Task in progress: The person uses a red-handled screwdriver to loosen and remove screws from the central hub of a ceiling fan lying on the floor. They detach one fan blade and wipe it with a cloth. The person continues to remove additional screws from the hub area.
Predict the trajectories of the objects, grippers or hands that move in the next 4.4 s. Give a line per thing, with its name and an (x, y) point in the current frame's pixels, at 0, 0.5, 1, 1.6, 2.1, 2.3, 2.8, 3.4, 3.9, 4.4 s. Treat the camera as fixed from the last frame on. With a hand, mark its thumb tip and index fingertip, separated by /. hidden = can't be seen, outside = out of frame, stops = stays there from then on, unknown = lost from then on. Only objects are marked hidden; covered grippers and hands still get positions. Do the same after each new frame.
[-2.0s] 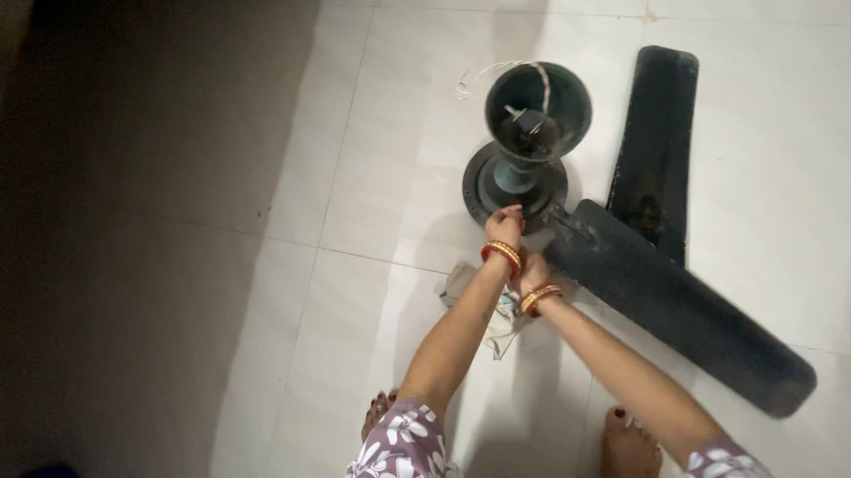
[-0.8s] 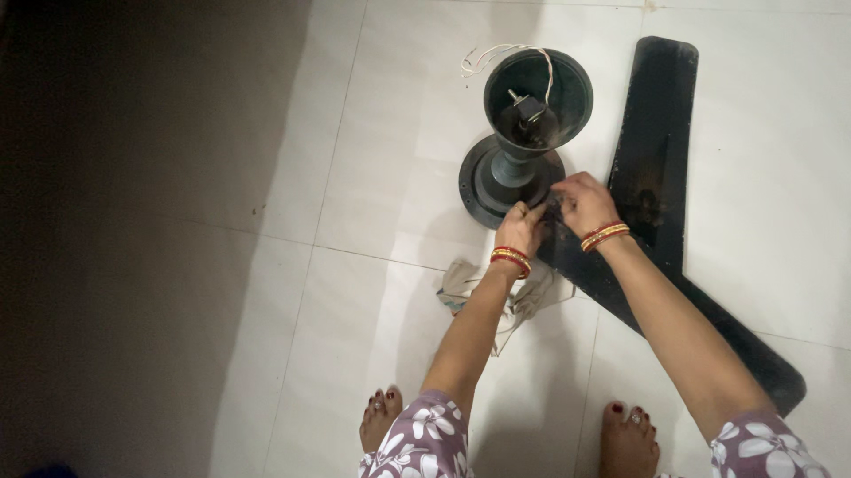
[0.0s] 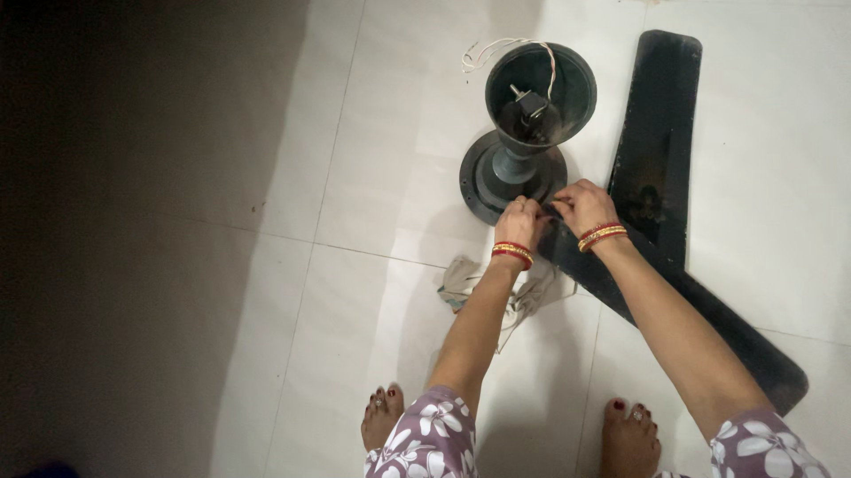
black fan blade with gold motif: (694, 316) (687, 309) (693, 315) (692, 314) (667, 303) (667, 303) (667, 303) (667, 303) (684, 315) (714, 347)
bunch of small dark screws: hidden (525, 238) (523, 252) (524, 251) (524, 255) (489, 253) (430, 249) (420, 258) stops
left hand: (546, 222)/(539, 213) (514, 219)/(532, 219) (519, 235)/(538, 235) (521, 234)/(540, 233) (521, 232)/(532, 232) (488, 233)/(499, 234) (415, 229)/(443, 231) (424, 233)/(431, 228) (543, 258)/(551, 267) (557, 263)/(569, 263)
right hand: (556, 205)/(559, 199) (546, 219)/(541, 216) (549, 222)/(544, 220) (550, 228)/(541, 223) (530, 245)/(526, 235) (501, 249)/(495, 238) (446, 253)/(434, 240) (451, 253)/(437, 242) (569, 235)/(555, 227) (581, 222)/(574, 213)

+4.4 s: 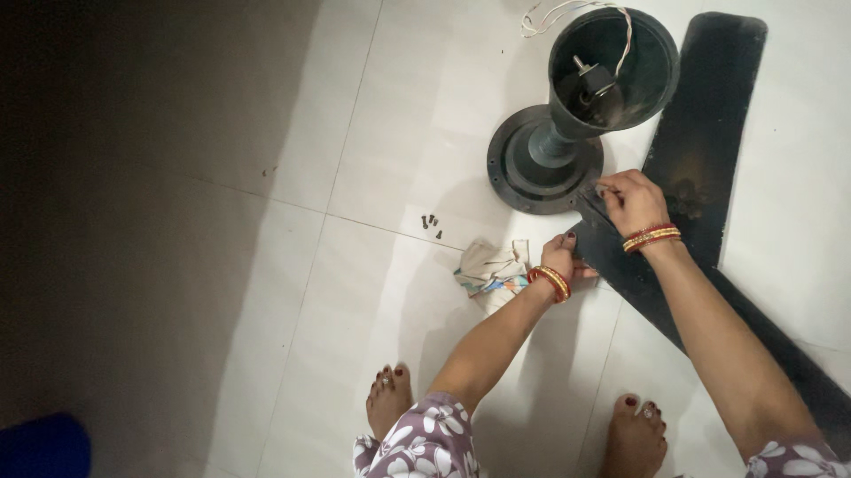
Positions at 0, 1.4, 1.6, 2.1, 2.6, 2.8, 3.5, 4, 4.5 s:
black fan blade with gold motif: (734, 325) (734, 309) (739, 308) (735, 308) (732, 313) (729, 312) (727, 306) (714, 299) (724, 310)
right hand: (607, 192)/(601, 182) (590, 179)/(601, 182) (593, 179)/(591, 173) (595, 186)/(594, 177) (598, 189)/(592, 186) (592, 191)/(601, 171) (606, 187)/(599, 174) (591, 180)/(600, 180) (597, 184)/(597, 179)

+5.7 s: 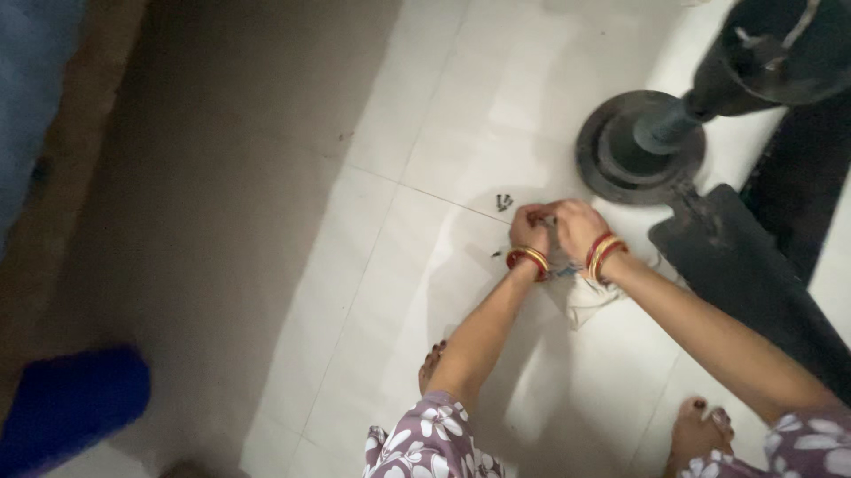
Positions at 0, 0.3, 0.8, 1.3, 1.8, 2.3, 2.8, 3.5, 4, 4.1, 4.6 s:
black fan blade with gold motif: (765, 295) (765, 295) (792, 316) (784, 301) outside (735, 272) (734, 298) (749, 308) (772, 316) (785, 321) (799, 322)
white cloth rag: (592, 292) (605, 288) (838, 281) outside outside (796, 434) (701, 436) outside outside outside outside
left hand: (538, 219)/(540, 208) (567, 210)/(569, 203) (649, 229)/(638, 213) (630, 198)/(634, 197) (632, 221)/(625, 197) (554, 230)/(557, 223) (542, 249)/(556, 222) (537, 248)/(561, 221) (540, 243)/(584, 217) (546, 247)/(585, 219) (559, 244)/(595, 210)
right hand: (558, 224)/(550, 214) (583, 293)/(571, 277) (776, 246)/(784, 231) (735, 243)/(779, 208) (722, 245)/(715, 225) (676, 285)/(676, 250) (581, 257)/(570, 234) (644, 229)/(662, 194) (604, 256)/(602, 220) (647, 246)/(650, 211) (611, 261)/(602, 226)

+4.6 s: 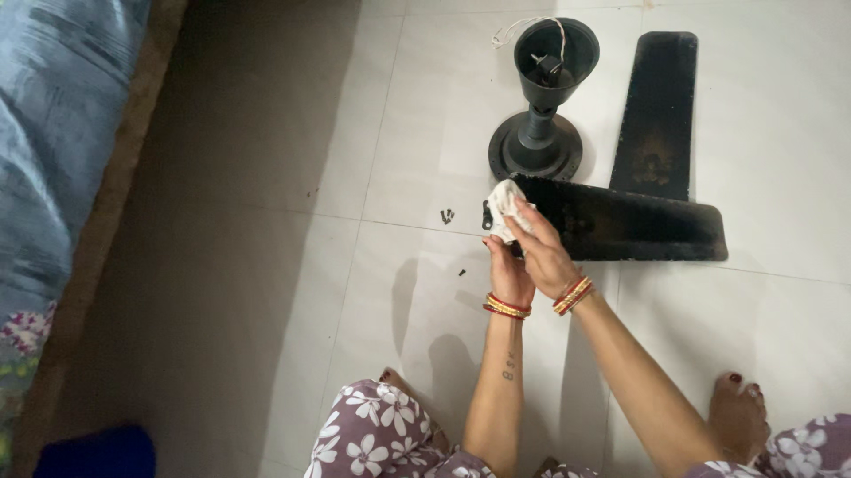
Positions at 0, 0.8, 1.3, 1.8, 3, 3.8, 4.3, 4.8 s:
black fan blade with gold motif: (613, 223) (608, 224) (602, 225) (602, 228) (598, 227) (605, 232) (604, 229) (586, 229)
white cloth rag: (505, 210) (565, 193) (504, 210) (591, 200) (579, 190) (486, 198) (529, 189) (573, 207)
left hand: (484, 236)/(508, 209) (481, 228)/(496, 210) (484, 236)/(488, 220) (494, 236)/(493, 232) (488, 238)/(491, 226) (472, 254)/(493, 226) (476, 252)/(496, 229) (458, 255)/(475, 229)
right hand: (533, 246)/(514, 218) (571, 229)/(559, 201) (529, 250)/(509, 228) (580, 242)/(577, 208) (564, 228)/(561, 200) (506, 234)/(489, 213) (532, 227)/(524, 198) (566, 241)/(569, 211)

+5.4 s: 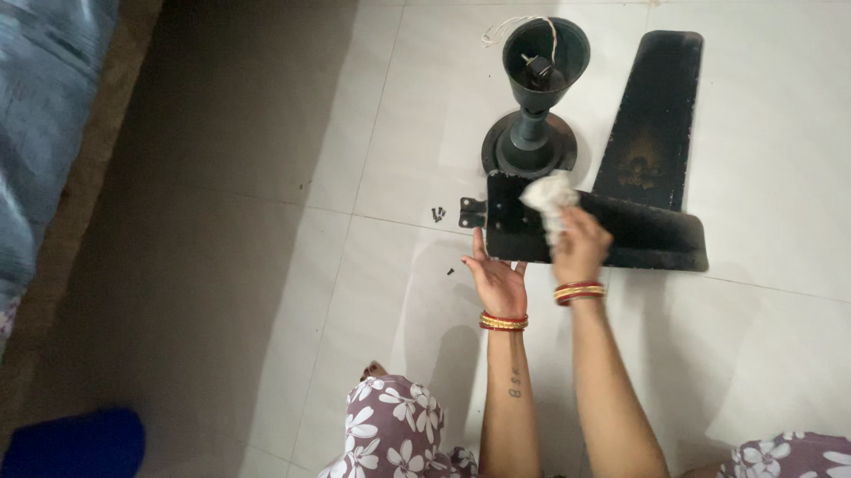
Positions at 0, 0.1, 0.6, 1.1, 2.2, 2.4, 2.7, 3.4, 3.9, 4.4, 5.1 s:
black fan blade with gold motif: (593, 230) (594, 228) (592, 231) (594, 231) (580, 245) (577, 244) (578, 238) (565, 235) (554, 242) (523, 229) (502, 229)
white cloth rag: (549, 199) (590, 205) (536, 201) (489, 222) (545, 220) (610, 210) (598, 208) (645, 214) (676, 208) (653, 227) (650, 214)
left hand: (462, 257)/(478, 225) (468, 254)/(482, 224) (488, 256)/(484, 226) (512, 253)/(505, 243) (528, 267)/(518, 250) (509, 266)/(508, 255) (511, 264)/(508, 254) (503, 261)/(500, 249) (482, 262)/(484, 252) (567, 259)/(556, 244) (566, 256)/(557, 246)
right hand: (568, 240)/(561, 211) (590, 238)/(593, 211) (551, 232)/(548, 214) (520, 250)/(507, 228) (555, 254)/(545, 228) (607, 247)/(606, 217) (585, 253)/(585, 217) (619, 252)/(628, 219) (657, 247)/(668, 220) (658, 254)/(670, 227) (642, 244)/(649, 212)

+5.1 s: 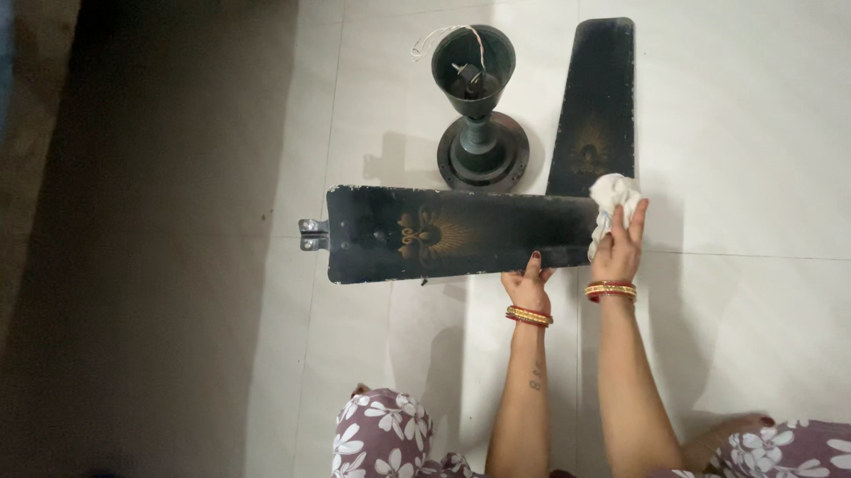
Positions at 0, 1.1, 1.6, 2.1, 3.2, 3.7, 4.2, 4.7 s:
black fan blade with gold motif: (472, 234) (459, 242) (448, 243) (448, 238) (466, 241) (473, 238) (491, 237) (509, 237)
white cloth rag: (612, 202) (544, 205) (515, 208) (566, 206) (576, 199) (543, 199) (539, 206) (600, 210)
left hand: (538, 253)/(528, 244) (528, 257)/(518, 249) (523, 257)/(516, 246) (522, 256)/(513, 249) (499, 256)/(507, 247) (478, 260)/(491, 242) (489, 262)/(497, 246) (505, 266)/(499, 249)
right hand: (608, 232)/(610, 200) (561, 240)/(551, 209) (537, 251)/(524, 217) (555, 243)/(557, 209) (580, 238)/(578, 201) (556, 239)/(548, 208) (553, 245)/(545, 215) (603, 245)/(600, 213)

